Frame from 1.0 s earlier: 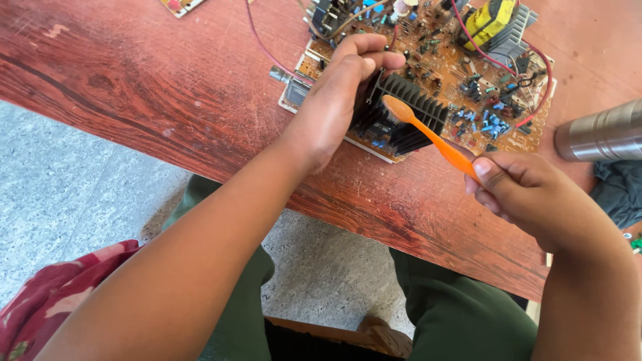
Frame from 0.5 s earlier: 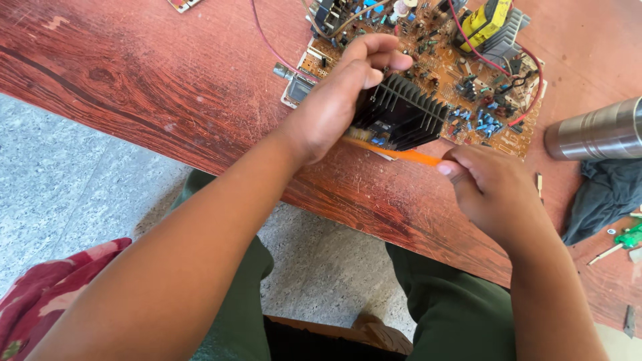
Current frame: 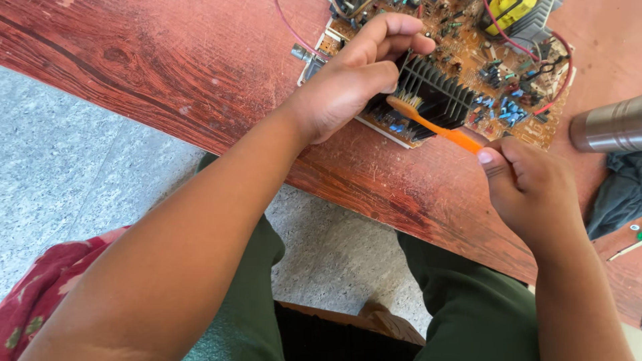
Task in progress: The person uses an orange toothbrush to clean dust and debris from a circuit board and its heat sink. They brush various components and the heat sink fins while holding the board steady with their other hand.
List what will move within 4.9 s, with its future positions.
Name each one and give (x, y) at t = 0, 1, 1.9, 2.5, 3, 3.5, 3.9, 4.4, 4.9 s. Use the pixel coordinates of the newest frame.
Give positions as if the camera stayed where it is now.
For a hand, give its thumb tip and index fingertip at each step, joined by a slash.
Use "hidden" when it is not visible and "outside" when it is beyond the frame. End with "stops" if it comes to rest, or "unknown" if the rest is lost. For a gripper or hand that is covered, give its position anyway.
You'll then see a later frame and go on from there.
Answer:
orange toothbrush: (443, 131) (439, 128) (446, 126) (459, 141) (479, 132) (479, 126) (493, 117) (495, 107) (504, 114)
circuit board with black heat sink: (451, 55) (449, 60) (463, 46) (463, 48) (466, 35) (480, 32) (478, 23) (483, 9) (472, 20)
left hand: (389, 77)/(422, 22) (382, 64)/(417, 24) (381, 61)/(419, 21) (409, 16)/(423, 45) (402, 36)/(416, 31) (412, 71)/(412, 33) (418, 85)/(408, 34) (414, 97)/(404, 29) (417, 103)/(413, 41)
right hand: (479, 153)/(489, 159) (470, 151)/(479, 154) (466, 166)/(470, 171) (475, 174)/(483, 187) (504, 180)/(499, 194) (505, 165)/(506, 191) (510, 150)/(509, 175) (525, 145)/(510, 158) (527, 149)/(519, 151)

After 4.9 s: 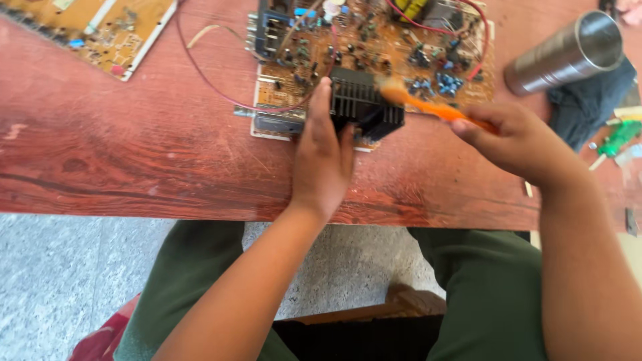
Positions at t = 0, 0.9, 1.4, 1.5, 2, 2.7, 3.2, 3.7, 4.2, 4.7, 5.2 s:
orange toothbrush: (433, 107) (370, 142) (391, 124) (397, 120) (457, 75) (486, 80) (428, 123) (436, 111) (448, 102) (412, 99) (403, 108)
circuit board with black heat sink: (369, 50) (408, 54) (404, 50) (402, 53) (436, 47) (436, 47) (436, 47) (401, 56) (392, 56) (402, 55) (394, 63)
left hand: (353, 127)/(326, 83) (366, 123)/(345, 80) (352, 132)/(345, 80) (360, 133)/(346, 85) (395, 87)/(355, 120) (488, 271)/(508, 270) (404, 146)/(407, 70) (355, 133)/(346, 80) (350, 132)/(341, 79) (354, 133)/(346, 83) (353, 135)/(350, 77)
right hand: (461, 133)/(458, 134) (385, 125)/(411, 113) (397, 147)/(409, 90) (408, 147)/(413, 102) (459, 128)/(447, 115) (474, 136)/(464, 126) (463, 158)/(457, 150) (479, 140)/(474, 126) (485, 126)/(479, 120) (459, 122)/(455, 114) (442, 119)/(437, 109)

